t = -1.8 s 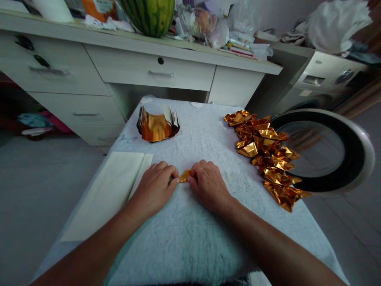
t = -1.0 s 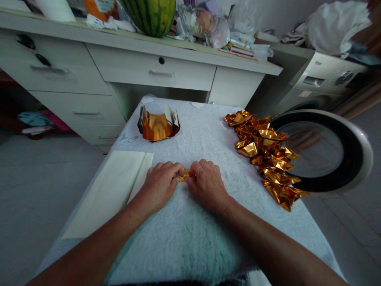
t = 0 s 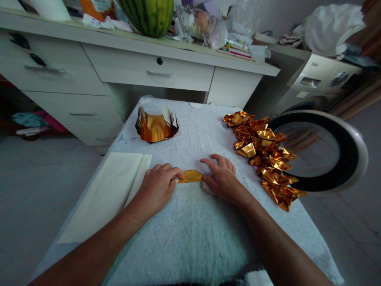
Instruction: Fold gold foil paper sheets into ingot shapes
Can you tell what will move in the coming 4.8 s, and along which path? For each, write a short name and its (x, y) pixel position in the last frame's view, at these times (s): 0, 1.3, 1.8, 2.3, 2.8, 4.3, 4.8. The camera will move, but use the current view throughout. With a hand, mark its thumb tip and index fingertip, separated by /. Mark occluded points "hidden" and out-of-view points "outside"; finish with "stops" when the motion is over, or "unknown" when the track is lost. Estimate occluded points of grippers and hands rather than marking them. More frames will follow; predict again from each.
left hand: (175, 178)/(183, 180) (178, 178)/(187, 173) (181, 174)/(185, 174) (177, 172)/(183, 172) (179, 175)/(185, 173) stops
right hand: (205, 177)/(200, 161) (198, 174)/(199, 177) (200, 176)/(196, 175) (197, 178)/(194, 177) (198, 174)/(195, 175) (207, 178)/(205, 174) (205, 185)/(202, 181)

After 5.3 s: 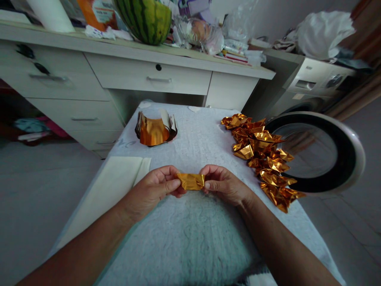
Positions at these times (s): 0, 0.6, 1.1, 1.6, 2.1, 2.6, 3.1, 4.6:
left hand: (182, 181)/(180, 180) (183, 178)/(179, 181) (185, 178)/(180, 181) (184, 181)/(180, 180) (184, 187)/(182, 188) (183, 189)/(189, 192) (181, 179)/(184, 179) (182, 177)/(185, 178)
right hand: (204, 187)/(202, 180) (206, 183)/(204, 182) (204, 178)/(204, 177) (206, 184)/(206, 178) (204, 183)/(204, 173) (199, 172)/(203, 173) stops

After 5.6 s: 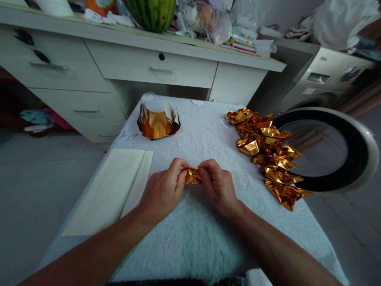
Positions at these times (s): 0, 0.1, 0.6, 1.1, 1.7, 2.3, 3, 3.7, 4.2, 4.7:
folded gold foil ingot: (193, 176) (193, 176) (194, 175) (193, 175) (192, 173) (197, 168) (260, 142) (281, 149) hidden hidden
left hand: (185, 172)/(187, 169) (186, 172)/(188, 170) (188, 174)/(191, 173) (186, 173)/(190, 172) (184, 170)/(188, 169) (186, 168)/(188, 162) (188, 172)/(186, 159) (186, 175)/(186, 160) (186, 176)/(187, 162) (182, 170)/(184, 165)
right hand: (202, 169)/(198, 172) (202, 169)/(199, 172) (202, 169)/(199, 170) (202, 169)/(198, 170) (201, 169)/(200, 167) (210, 167)/(209, 165) (265, 147)/(261, 140) (295, 149)/(288, 147) (295, 140)/(291, 138) (195, 136)/(194, 140)

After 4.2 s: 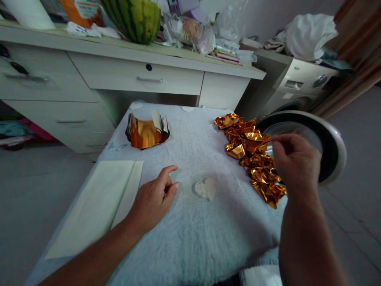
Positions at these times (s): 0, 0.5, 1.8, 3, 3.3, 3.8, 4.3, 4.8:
gold foil sheet: hidden hidden (160, 145) (175, 147) (181, 148) (168, 156) (171, 160) (175, 158)
left hand: (177, 184)/(178, 170) (172, 179)/(175, 174) (161, 169)/(161, 170) (153, 167)/(144, 159) (156, 167)/(148, 157) (159, 166)/(141, 154) (157, 171)/(160, 158) (161, 168)/(149, 149)
right hand: (274, 144)/(271, 142) (185, 144)/(183, 148) (181, 145)/(178, 146) (191, 143)/(195, 147) (197, 143)/(202, 145) (186, 150)/(189, 152) (188, 145)/(189, 147) (190, 152)/(190, 154)

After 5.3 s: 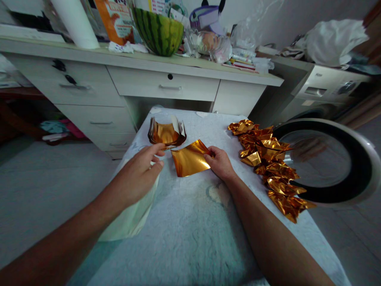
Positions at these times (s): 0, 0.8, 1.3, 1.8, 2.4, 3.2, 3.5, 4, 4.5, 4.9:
gold foil sheet: (191, 159) (191, 159) (191, 160) (192, 160) (214, 151) (201, 166) (200, 166) (199, 159) (205, 155) (203, 154)
small stack of gold foil sheets: hidden hidden (164, 134) (163, 135) (171, 148) (200, 172) (199, 171) (200, 163) (206, 158) (204, 157)
left hand: (163, 161)/(168, 147) (156, 143)/(155, 134) (160, 137)/(154, 137) (149, 137)/(148, 136) (155, 158)/(151, 158) (194, 179)/(182, 172) (190, 165)/(178, 148) (191, 162)/(187, 151) (195, 159)/(187, 142) (190, 158)/(189, 146)
right hand: (205, 155)/(205, 157) (205, 156)/(204, 157) (205, 156)/(205, 157) (205, 155)/(207, 157) (221, 149)/(222, 147) (213, 156)/(215, 153) (211, 161)/(210, 152) (212, 159)/(211, 143) (218, 150)/(216, 146) (219, 149)/(216, 145)

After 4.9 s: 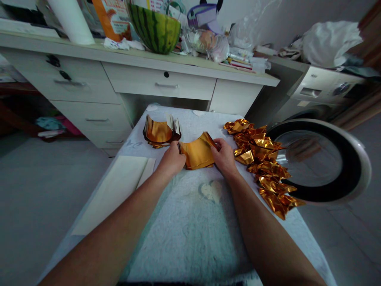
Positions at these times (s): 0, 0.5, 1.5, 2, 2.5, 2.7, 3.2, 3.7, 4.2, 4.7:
gold foil sheet: (198, 153) (201, 149) (219, 144) (210, 165) (206, 169) (204, 169) (202, 170) (201, 164) (197, 174) (197, 183)
small stack of gold foil sheets: (198, 155) (201, 152) (199, 142) (200, 139) (203, 135) stops
left hand: (184, 156)/(183, 144) (194, 154)/(192, 143) (196, 148)/(193, 138) unknown
right hand: (213, 147)/(210, 143) (218, 144)/(220, 141) (239, 134)/(237, 136) (220, 158)/(219, 157) (220, 161)/(217, 159) (218, 160)/(216, 159) (216, 157)/(215, 158) (220, 156)/(218, 154) (214, 175)/(210, 174) (207, 182)/(208, 185)

